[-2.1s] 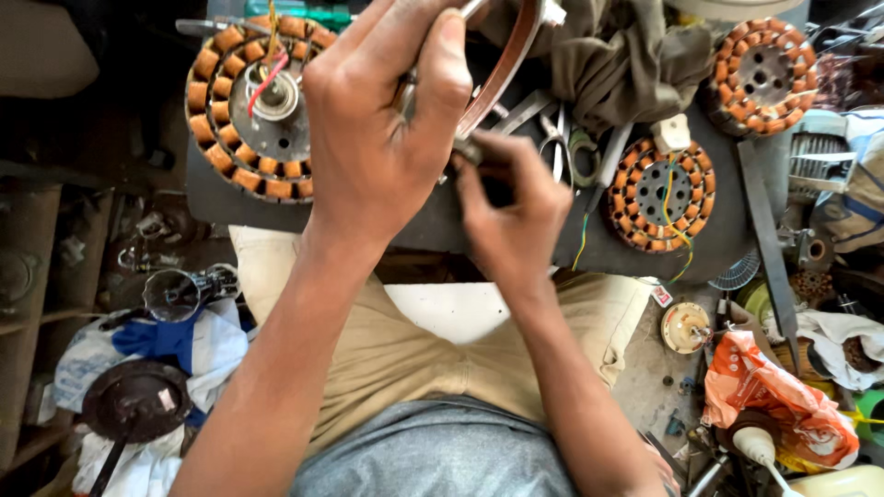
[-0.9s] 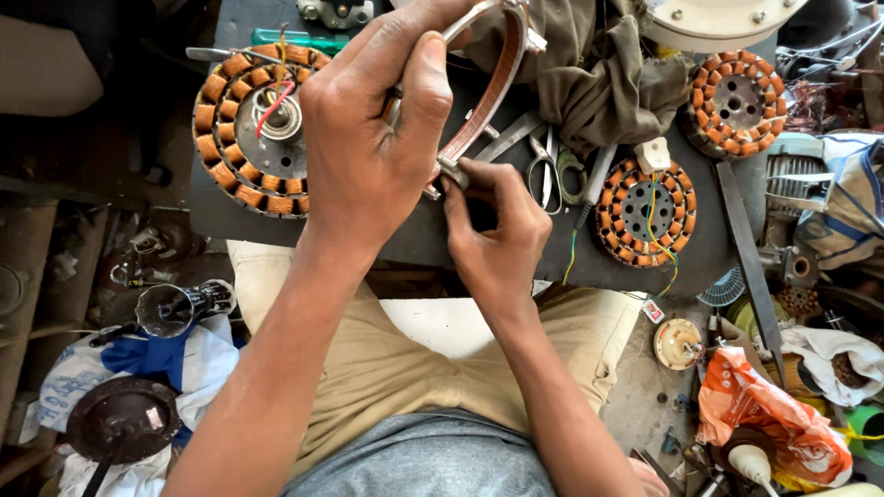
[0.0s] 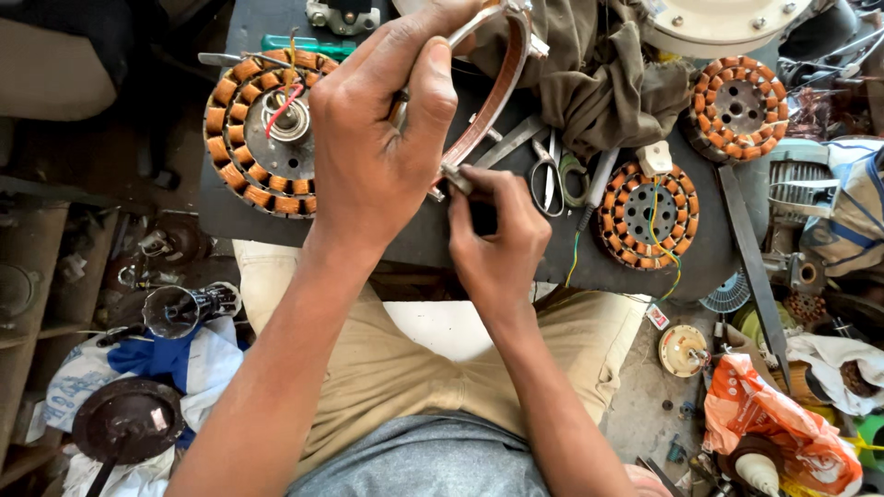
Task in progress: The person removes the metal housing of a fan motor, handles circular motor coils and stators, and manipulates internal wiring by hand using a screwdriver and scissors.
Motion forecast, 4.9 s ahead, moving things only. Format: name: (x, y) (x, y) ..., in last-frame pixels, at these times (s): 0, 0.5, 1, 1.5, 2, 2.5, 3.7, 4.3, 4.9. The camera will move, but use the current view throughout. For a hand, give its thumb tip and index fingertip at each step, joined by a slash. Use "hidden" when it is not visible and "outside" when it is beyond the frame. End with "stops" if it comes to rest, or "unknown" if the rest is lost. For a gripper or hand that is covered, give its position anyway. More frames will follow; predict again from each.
copper-brown ring with white brackets: (488, 97) (486, 47) (497, 83) (495, 86) (486, 54) (467, 89) (509, 172) (497, 147) (504, 141)
small metal bolt fitting: (457, 179) (568, 140) outside hidden hidden hidden hidden hidden hidden
round silver fan motor cover: hidden hidden outside outside outside outside (563, 14) stops
left hand: (427, 47)/(464, 13) (462, 91)/(493, 9) (480, 167)/(506, 82) (463, 165)/(491, 90) (444, 137)/(476, 43) (417, 152)/(450, 74) (488, 191)/(495, 164) (452, 207)/(476, 154) (459, 205)/(487, 147)
right hand: (458, 192)/(469, 172) (561, 157)/(597, 136) outside outside outside outside outside outside outside

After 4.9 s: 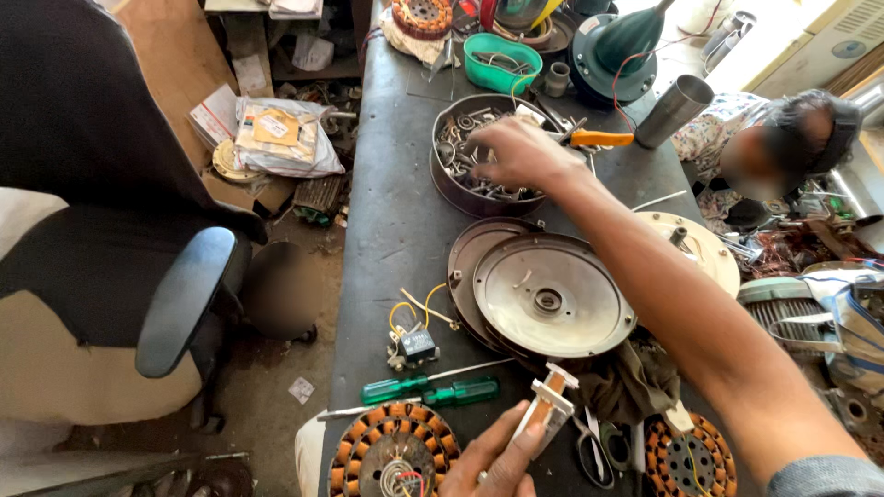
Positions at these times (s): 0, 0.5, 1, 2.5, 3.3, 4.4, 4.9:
copper-brown ring with white brackets: (543, 411) (544, 421) (548, 449) (541, 461) (540, 463) (540, 478) (551, 477)
small round metal nut: hidden hidden (586, 445) (526, 460) (525, 449) hidden hidden
left hand: (523, 470)/(535, 429) (520, 468)/(528, 418) (536, 460)/(530, 420) (530, 484)/(531, 463) (534, 482)/(533, 468) (530, 487)/(535, 477) (543, 493)/(553, 485)
right hand: (475, 171)/(469, 152) (516, 134)/(515, 124) (601, 460)/(599, 437) (525, 470)/(530, 443) (522, 460)/(526, 439) (519, 483)/(526, 464) (516, 484)/(530, 479)

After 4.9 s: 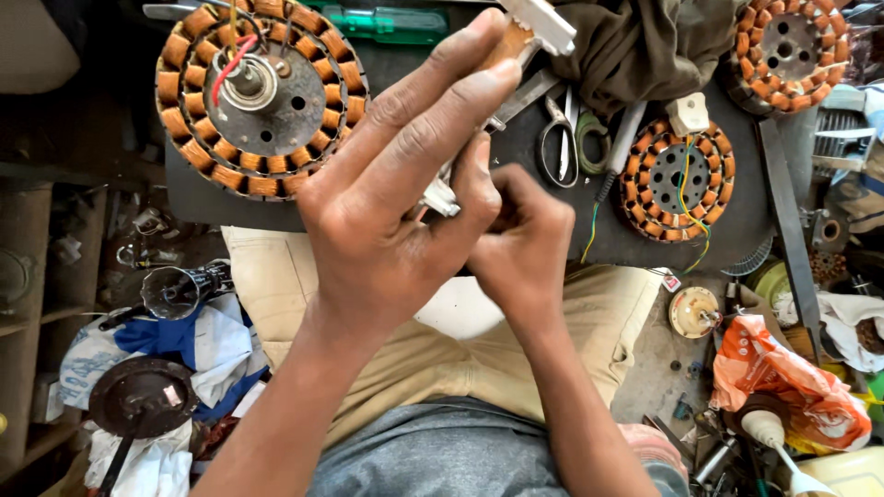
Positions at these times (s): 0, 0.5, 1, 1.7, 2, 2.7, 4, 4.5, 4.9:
copper-brown ring with white brackets: (495, 90) (495, 114) (493, 116) (496, 121) (499, 121) (502, 122) (500, 121) stops
left hand: (476, 133)/(494, 83) (467, 139)/(481, 94) (459, 140)/(470, 98) (465, 141)/(482, 101) (467, 141)/(485, 101) (474, 139)/(487, 99) (472, 139)/(489, 101) (468, 133)/(486, 91) (470, 136)/(484, 94)
right hand: (452, 190)/(473, 192) (460, 194)/(473, 179) (446, 212)/(464, 189) (445, 202)/(468, 200) (446, 200)/(469, 197) (451, 202)/(471, 195) (494, 186)/(498, 163) (476, 183)/(474, 168) (469, 190)/(471, 178)

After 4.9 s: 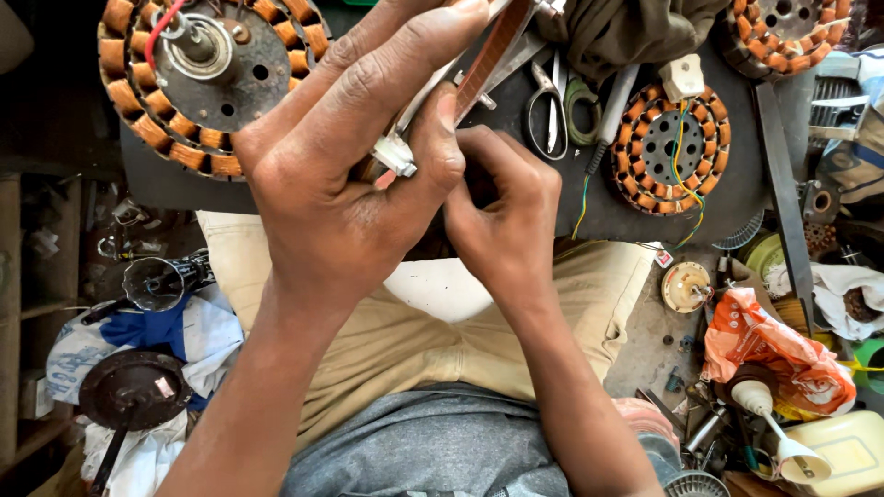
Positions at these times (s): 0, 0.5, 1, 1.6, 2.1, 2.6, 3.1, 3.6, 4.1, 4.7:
copper-brown ring with white brackets: (467, 66) (474, 67) (479, 66) (499, 86) (502, 90) (485, 72) (458, 63) (458, 65) (478, 72) (482, 78)
left hand: (440, 91)/(449, 37) (442, 94)/(455, 45) (441, 95)/(452, 38) (494, 126)/(483, 64) (479, 153)/(448, 56) (443, 137)/(437, 30) (412, 123)/(409, 32) (429, 142)/(425, 50) (438, 146)/(455, 36) (444, 157)/(461, 52)
right hand: (448, 160)/(450, 147) (451, 154)/(453, 147) (442, 156)/(446, 150) (456, 145)/(457, 145) (449, 169)/(454, 150) (446, 189)/(452, 147) (437, 182)/(447, 146) (428, 186)/(442, 160) (429, 192)/(442, 166) (438, 185)/(448, 159)

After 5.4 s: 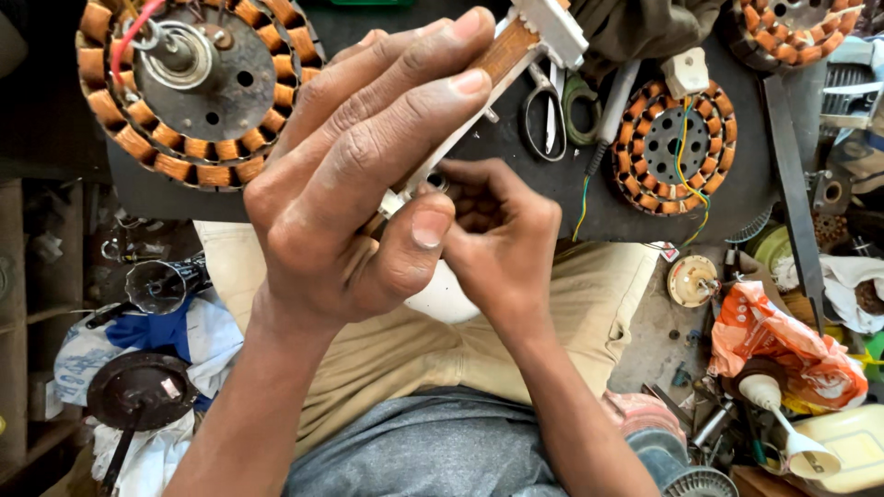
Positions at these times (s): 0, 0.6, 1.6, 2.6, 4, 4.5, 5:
left hand: (441, 189)/(460, 75) (436, 182)/(454, 67) (440, 180)/(458, 64) (445, 173)/(467, 64) stops

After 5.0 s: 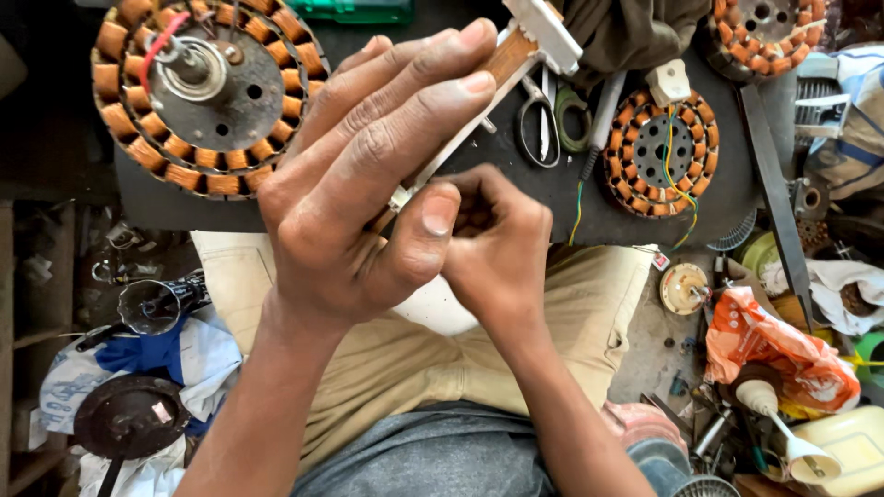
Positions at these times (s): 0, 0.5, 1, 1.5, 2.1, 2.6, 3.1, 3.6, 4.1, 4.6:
copper-brown ring with white brackets: (483, 108) (475, 104) (472, 97) (472, 93) (470, 98) (474, 100) (481, 100) (484, 95) (487, 86) (480, 80)
small round metal nut: hidden (464, 182) hidden hidden hidden hidden (441, 188) (439, 191) (438, 194) (439, 198)
left hand: (448, 175)/(465, 78) (441, 174)/(450, 79) (438, 159)/(447, 70) (436, 158)/(450, 68) (434, 163)/(451, 63) (436, 167)/(458, 69) (441, 165)/(462, 69) (443, 170)/(464, 72) (445, 169)/(456, 61) (426, 164)/(434, 65)
right hand: (417, 200)/(439, 189) (446, 195)/(466, 173) (421, 202)/(437, 185) (429, 207)/(447, 184) (424, 209)/(440, 183) (425, 209)/(443, 187) (428, 204)/(446, 182) (424, 207)/(442, 188) (420, 207)/(439, 190) (427, 212)/(442, 191)

